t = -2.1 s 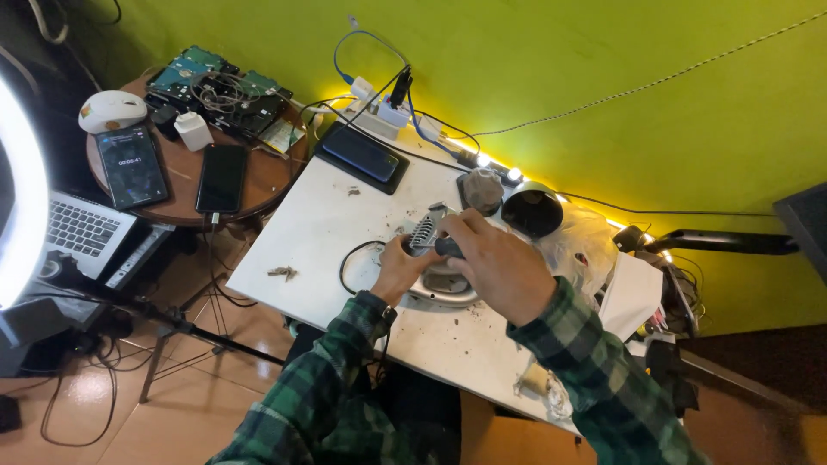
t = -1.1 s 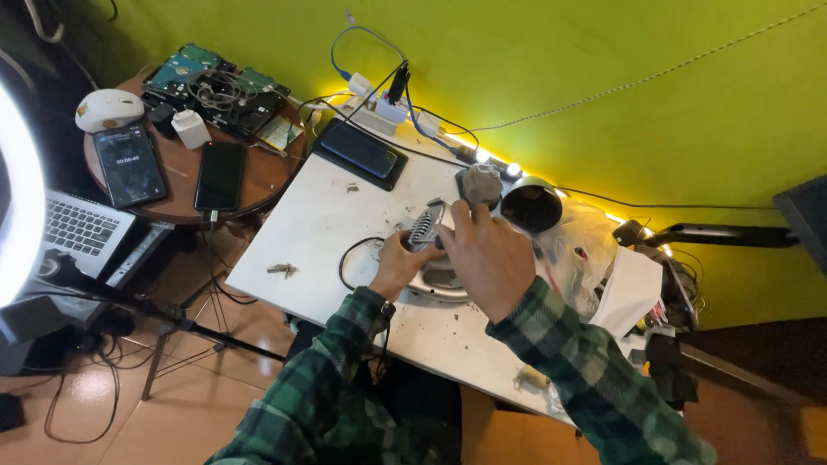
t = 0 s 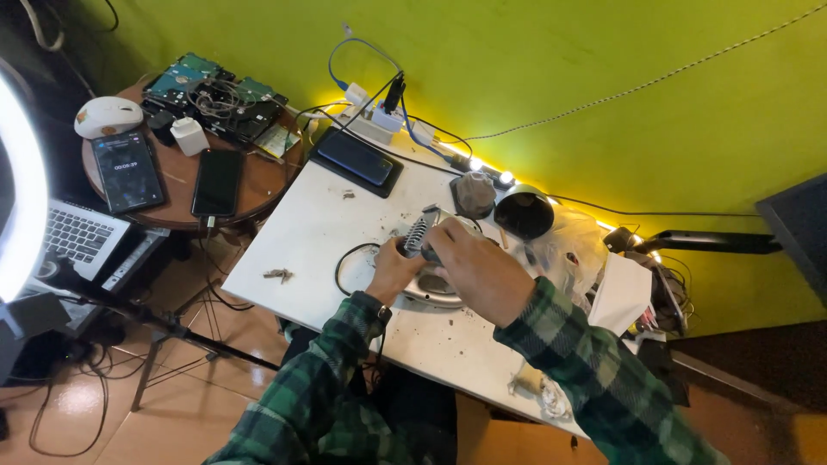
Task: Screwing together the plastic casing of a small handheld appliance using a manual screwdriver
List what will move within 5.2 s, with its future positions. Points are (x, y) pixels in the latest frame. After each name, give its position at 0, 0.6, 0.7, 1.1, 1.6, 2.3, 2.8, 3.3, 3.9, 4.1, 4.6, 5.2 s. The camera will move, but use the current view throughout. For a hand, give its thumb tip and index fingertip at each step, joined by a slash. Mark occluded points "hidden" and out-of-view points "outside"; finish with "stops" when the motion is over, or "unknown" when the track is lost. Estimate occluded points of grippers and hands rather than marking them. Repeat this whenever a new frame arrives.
screwdriver with dark green handle: (432, 251) (430, 252) (432, 240) (427, 244) (433, 245) (445, 185) (474, 191) (516, 219) (510, 212) (494, 206) (476, 202) (465, 197)
left hand: (437, 252)/(407, 243) (432, 250)/(406, 243) (438, 246)/(410, 243) (439, 251)/(413, 245) (438, 252)/(414, 245) (349, 194)/(343, 194) (393, 202)/(398, 193) (418, 219)/(421, 208) (422, 219)/(406, 192) (422, 229)/(402, 224) (423, 223)/(410, 228) (418, 222)/(409, 223)
right hand: (434, 274)/(429, 246) (428, 265)/(430, 246) (426, 248)/(439, 227) (431, 262)/(425, 239) (424, 258)/(432, 234) (463, 185)/(483, 159) (504, 185)/(530, 164) (570, 213)/(600, 193) (546, 207)/(584, 185) (520, 201)/(555, 177) (495, 199)/(521, 173) (473, 195)/(492, 163)

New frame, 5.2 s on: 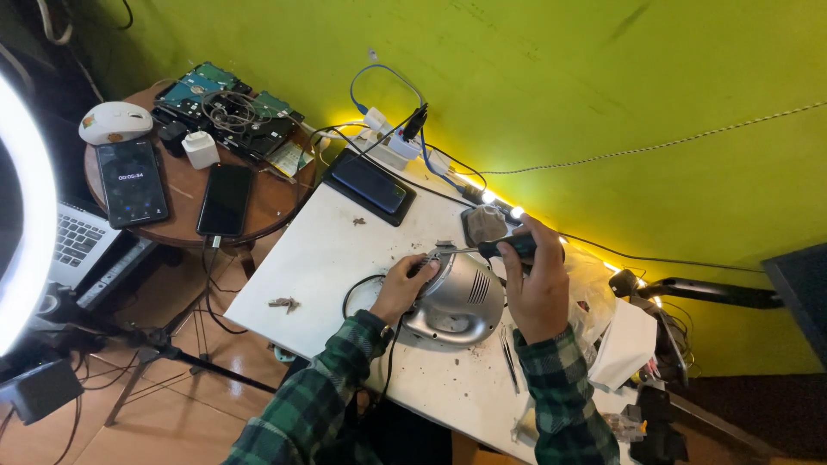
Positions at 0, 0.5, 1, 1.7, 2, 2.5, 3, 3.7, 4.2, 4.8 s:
screwdriver with dark green handle: (498, 248) (487, 244) (479, 236) (475, 240) (487, 226) (488, 225) (488, 229) (491, 241) (479, 242) (481, 237)
left hand: (438, 260)/(425, 257) (441, 270)/(428, 259) (440, 270)/(430, 259) (437, 268)/(427, 260) (440, 270)/(431, 261) (436, 269)/(433, 259) (442, 269)/(430, 261) (441, 270)/(428, 261) (442, 274)/(428, 262) (445, 276)/(431, 265)
right hand: (505, 246)/(530, 217) (489, 250)/(505, 207) (465, 242)/(487, 216) (475, 231)/(485, 197) (480, 232)/(491, 208) (478, 232)/(486, 222) (478, 221)/(490, 207) (493, 229)/(512, 217) (477, 252)/(477, 225) (472, 232)/(500, 224)

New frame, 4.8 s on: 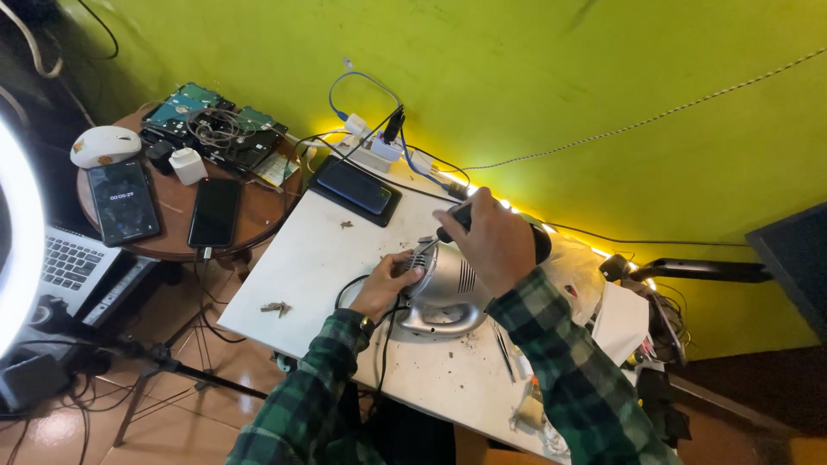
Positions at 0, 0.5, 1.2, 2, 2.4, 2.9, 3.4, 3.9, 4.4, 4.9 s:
silver handheld vacuum body: (448, 285) (447, 285) (444, 286) (446, 289) (426, 285) (437, 288) (452, 290) stops
screwdriver with dark green handle: (452, 226) (453, 228) (454, 240) (459, 240) (456, 227) (460, 238) (543, 316) (542, 333) (539, 334) (521, 334)
left hand: (426, 270)/(414, 260) (425, 270)/(413, 261) (424, 271)/(413, 261) (424, 269)/(414, 262) (424, 268)/(411, 261) (426, 269)/(411, 258) (421, 322)/(415, 311) (416, 337)/(423, 316) (411, 332)/(412, 316) (414, 314)/(401, 296)
right hand: (442, 221)/(470, 213) (444, 227)/(465, 209) (444, 242)/(471, 223) (441, 226)/(452, 225) (443, 203)/(434, 236) (469, 203)/(466, 225) (575, 270)/(579, 275) (581, 303)/(578, 308) (582, 310)/(577, 314) (561, 315)/(555, 320)

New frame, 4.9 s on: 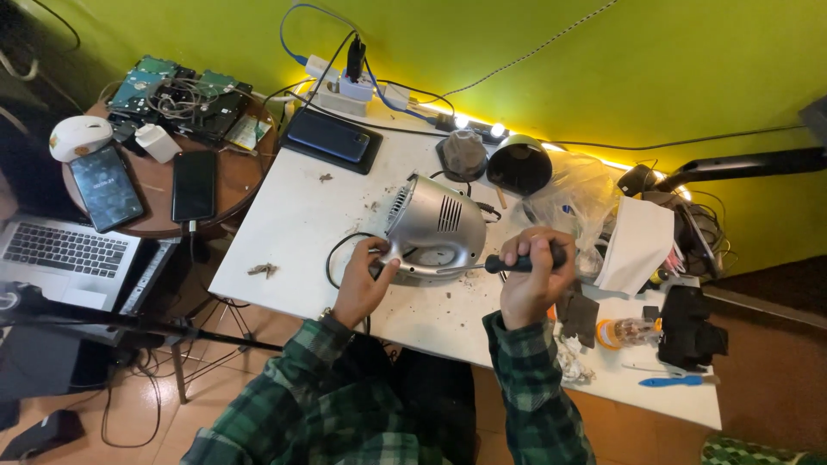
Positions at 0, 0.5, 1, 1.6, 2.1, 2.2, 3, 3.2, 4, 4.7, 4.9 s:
silver handheld vacuum body: (437, 227) (437, 225) (431, 213) (339, 110) (450, 222) (450, 233) (451, 245) (453, 246) (455, 240) (466, 242) (466, 247)
screwdriver with dark green handle: (501, 264) (541, 273) (564, 290) (533, 277) (551, 292) (557, 291) (593, 290) (586, 276) (535, 193) (541, 206) (542, 207)
left hand: (400, 258)/(387, 242) (403, 252)/(385, 238) (420, 235)/(395, 217) (340, 154)/(328, 152) (438, 252)/(406, 221) (434, 259)/(403, 225) (427, 272)/(404, 219) (431, 272)/(407, 219) (438, 265)/(410, 222) (515, 181)/(485, 191) (510, 207)/(483, 201)
right hand: (543, 236)/(538, 243) (596, 259)/(589, 264) (626, 277)/(617, 282) (588, 254)/(584, 262) (607, 271)/(600, 280) (616, 274)/(610, 282) (670, 300)/(652, 305) (661, 289)/(643, 294) (541, 184)/(561, 159) (552, 213)/(567, 175) (547, 219)/(564, 179)

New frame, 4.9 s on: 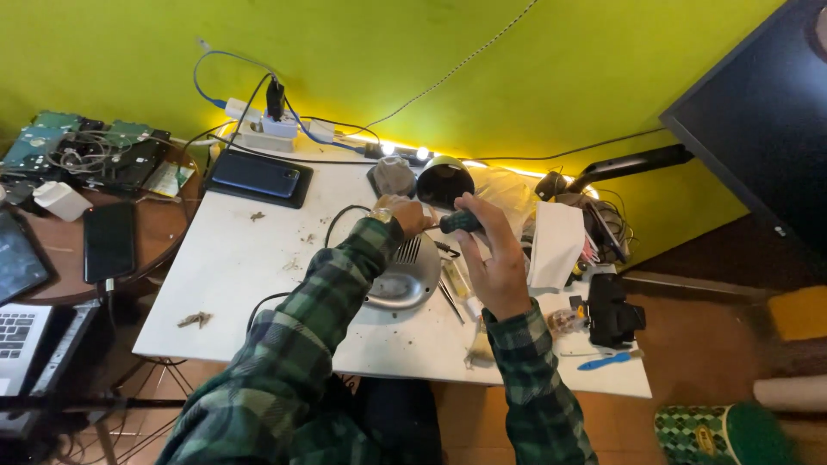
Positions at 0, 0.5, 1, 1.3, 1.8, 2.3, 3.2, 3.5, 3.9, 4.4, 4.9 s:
screwdriver with dark green handle: (455, 222) (451, 213) (458, 220) (453, 223) (439, 217) (436, 215) stops
left hand: (440, 225)/(416, 222) (419, 213)/(414, 221) (408, 213)/(403, 217) (400, 209)/(396, 216) stops
right hand: (461, 232)/(468, 195) (451, 219)/(468, 184) (464, 225)/(494, 196) (461, 230)/(490, 200) (444, 224)/(468, 191) (443, 222)/(465, 188) (437, 222)/(454, 187) (436, 223)/(451, 188) stops

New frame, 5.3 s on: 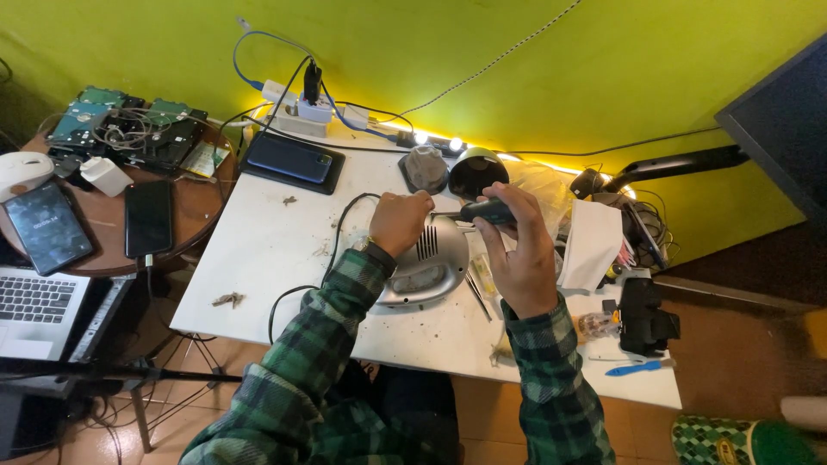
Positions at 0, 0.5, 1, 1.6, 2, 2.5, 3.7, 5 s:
screwdriver with dark green handle: (477, 212) (480, 211) (474, 211) (479, 221) (474, 212) (473, 199) (477, 197) (464, 192)
left hand: (432, 202)/(427, 209) (433, 202)/(428, 209) (434, 202)/(430, 206) (442, 211)/(447, 217) (429, 218)/(429, 216) (426, 218)/(424, 216) (435, 269)/(425, 219) (445, 266)/(409, 229)
right hand: (481, 218)/(499, 183) (483, 220)/(505, 185) (477, 218)/(492, 186) (486, 229)/(490, 189) (477, 220)/(476, 175) (456, 200)/(475, 165) (474, 210)/(498, 168) (463, 198)/(492, 163)

